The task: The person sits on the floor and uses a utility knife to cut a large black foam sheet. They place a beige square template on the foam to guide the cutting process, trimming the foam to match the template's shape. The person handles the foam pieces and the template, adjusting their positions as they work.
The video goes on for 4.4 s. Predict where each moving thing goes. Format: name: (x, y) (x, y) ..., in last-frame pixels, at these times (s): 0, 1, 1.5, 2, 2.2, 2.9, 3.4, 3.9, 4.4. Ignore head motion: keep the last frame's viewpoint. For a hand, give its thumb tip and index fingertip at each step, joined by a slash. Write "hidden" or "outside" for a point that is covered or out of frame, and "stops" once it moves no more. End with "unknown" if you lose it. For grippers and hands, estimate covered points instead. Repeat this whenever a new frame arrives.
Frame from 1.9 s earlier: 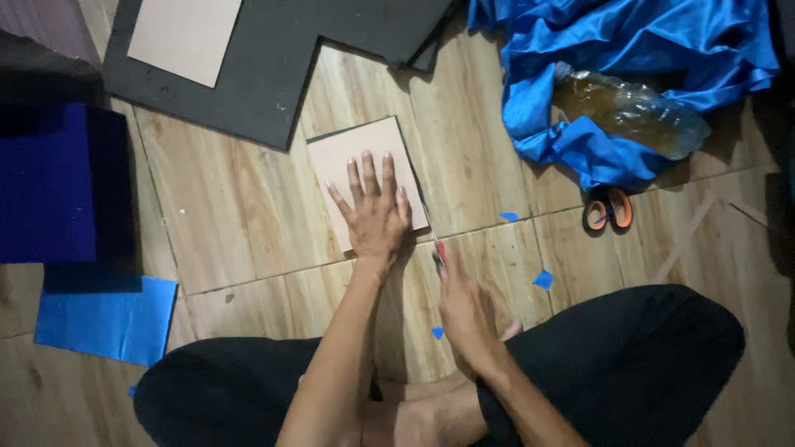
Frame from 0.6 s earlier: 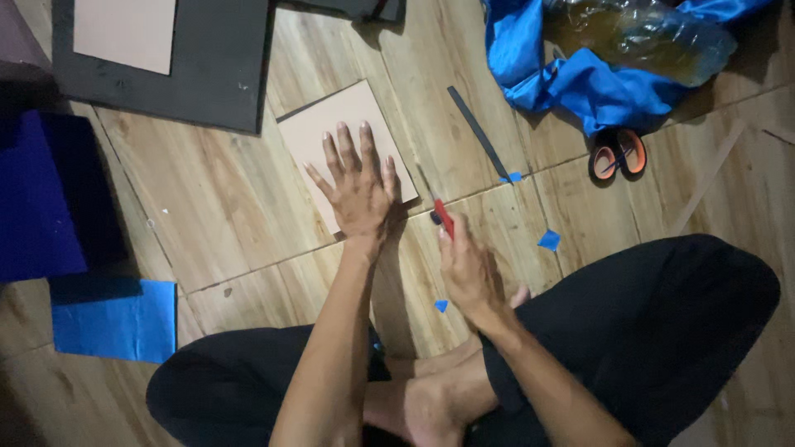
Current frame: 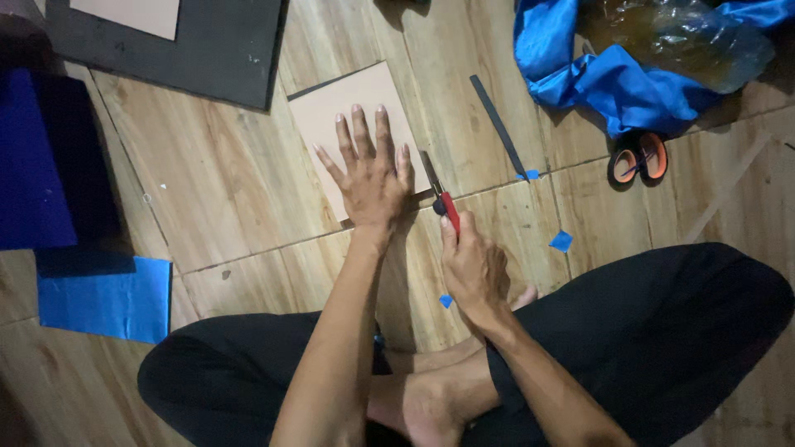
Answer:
red utility knife: (447, 206) (444, 213) (445, 212) (446, 211) (448, 219) (444, 210) (447, 214) (465, 219) (451, 223)
right hand: (447, 219)/(455, 229) (449, 230)/(454, 239) (450, 231)/(456, 240) (452, 228)/(458, 237) (454, 236)/(460, 246) (451, 230)/(455, 237) (452, 234)/(459, 238) (470, 236)/(476, 245) (453, 241)/(460, 249)

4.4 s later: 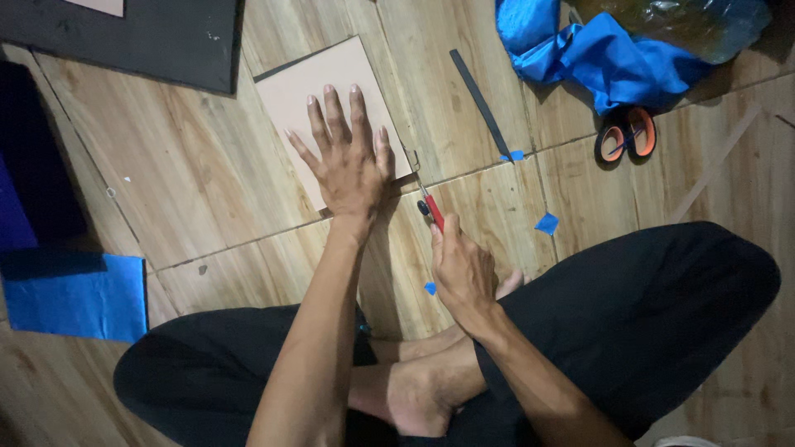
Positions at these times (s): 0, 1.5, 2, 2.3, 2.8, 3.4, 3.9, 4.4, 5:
red utility knife: (432, 209) (440, 219) (428, 200) (423, 188) (433, 216) (514, 190) (441, 186) (332, 112) (330, 114)
beige square template: (334, 124) (333, 124) (333, 125) (334, 124) (334, 125) (329, 132) (286, 147) (270, 152) (264, 150)
small black foam square: (334, 124) (333, 124) (333, 125) (334, 124) (334, 125) (329, 132) (290, 146) (273, 151) (266, 149)
left hand: (383, 130)/(356, 90) (383, 130)/(356, 88) (383, 131)/(354, 88) (383, 131)/(355, 89) (383, 132)/(356, 91) (408, 162)/(356, 95) (322, 228)/(331, 167) (327, 140)/(306, 114) (324, 138)/(302, 106)
right hand: (435, 228)/(443, 235) (440, 237)/(450, 244) (431, 218)/(440, 228) (427, 208)/(436, 217) (439, 239)/(448, 245) (510, 213)/(515, 218) (449, 207)/(448, 201) (341, 136)/(350, 131) (337, 137)/(349, 136)

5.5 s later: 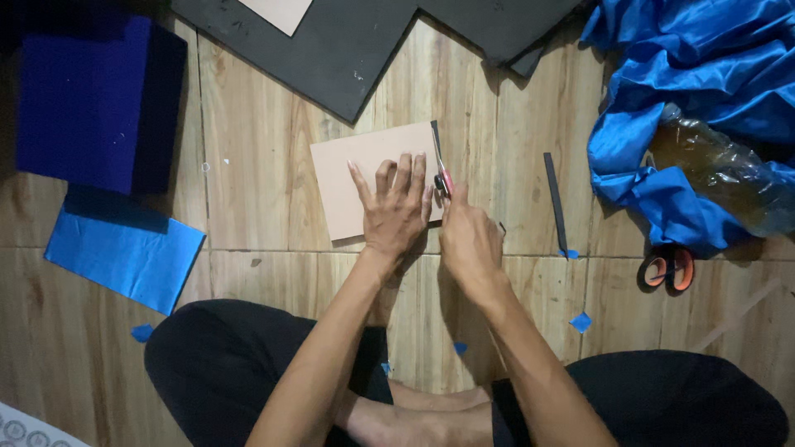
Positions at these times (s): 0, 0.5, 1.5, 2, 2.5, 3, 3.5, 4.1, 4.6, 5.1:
red utility knife: (445, 181) (462, 256) (457, 196) (441, 180) (481, 287) (482, 267) (431, 197) (492, 333) (450, 185) (475, 218)
left hand: (429, 186)/(422, 155) (430, 185)/(423, 154) (432, 186)/(423, 155) (431, 187)/(423, 155) (431, 187)/(424, 157) (429, 188)/(422, 157) (430, 186)/(423, 153) (431, 185)/(423, 154) (427, 190)/(419, 161) (351, 178)/(355, 155)
right hand: (447, 204)/(453, 204) (460, 265)/(461, 266) (455, 197)/(462, 197) (444, 187)/(452, 191) (464, 275)/(465, 270) (467, 232)/(473, 231) (446, 190)/(454, 192) (481, 301)/(494, 288) (450, 173)/(473, 156) (505, 196)/(519, 176)

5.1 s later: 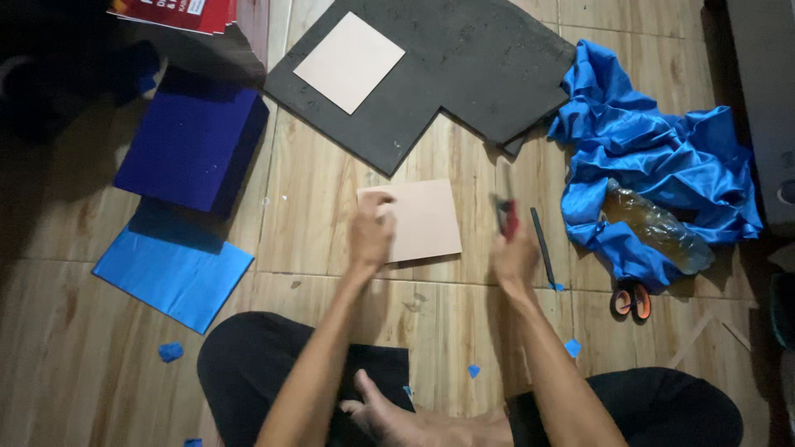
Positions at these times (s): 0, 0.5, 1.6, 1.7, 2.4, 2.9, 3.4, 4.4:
red utility knife: (508, 217) (514, 277) (526, 310) stops
beige square template: (411, 221) (410, 221) hidden hidden hidden hidden (302, 213) (283, 231)
small black foam square: hidden hidden (456, 253) (453, 254) (425, 252) (429, 258) (330, 182) (390, 234)
thin black foam strip: (508, 184) (514, 239) stops
left hand: (389, 215)/(393, 199) (356, 231)/(353, 222) (412, 243)/(412, 203) (404, 261)/(411, 202) (404, 249)/(394, 202) (418, 253)/(412, 202) (339, 225)/(337, 181) (393, 211)/(384, 178)
right hand: (504, 237)/(513, 224) (505, 272)/(525, 255) (511, 287)/(522, 285) (518, 302)/(509, 298) (457, 255)/(503, 209) (484, 252)/(493, 229) (459, 293)/(463, 275) (382, 63)/(406, 37)

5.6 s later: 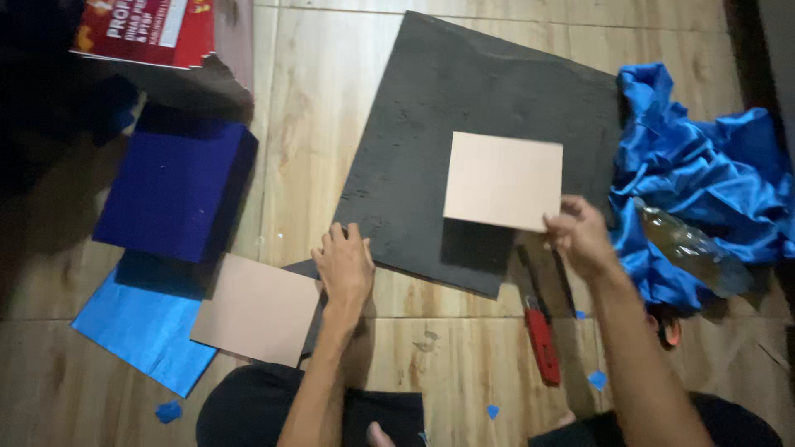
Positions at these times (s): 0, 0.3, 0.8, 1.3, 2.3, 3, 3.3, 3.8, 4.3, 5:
beige square template: (504, 181) (471, 238) (486, 235) (495, 235) (498, 236) (487, 233) stops
left hand: (366, 238)/(356, 231) (403, 251)/(393, 240) (434, 282)/(428, 241) (425, 275)/(429, 260) (431, 280)/(431, 261) (423, 272)/(430, 258) (449, 282)/(444, 263) (480, 290)/(497, 288) (479, 292)/(496, 289) (483, 296)/(499, 292)
right hand: (535, 218)/(543, 200) (493, 275)/(505, 265) (515, 213)/(514, 191) (486, 297)/(491, 283) (489, 291)/(497, 288) (509, 211)/(515, 202) stops

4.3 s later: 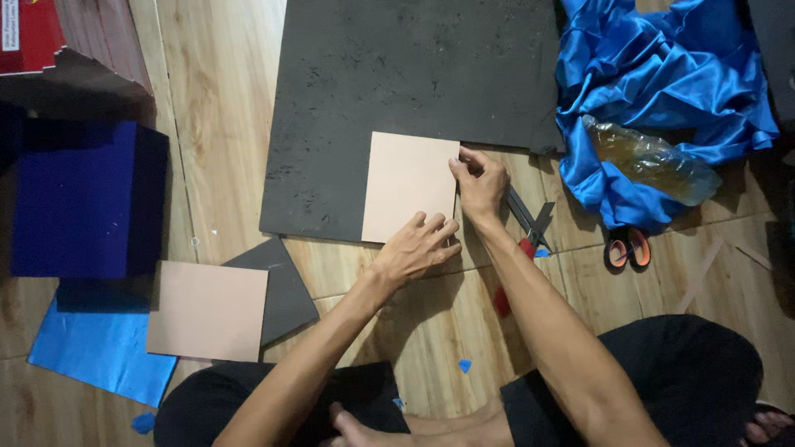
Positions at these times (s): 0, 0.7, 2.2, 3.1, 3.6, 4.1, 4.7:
left hand: (433, 253)/(450, 247) (440, 256)/(456, 249) (436, 258)/(453, 250) (445, 238)/(451, 231) (450, 238)/(445, 214) (448, 238)/(444, 215) (443, 239)/(440, 214)

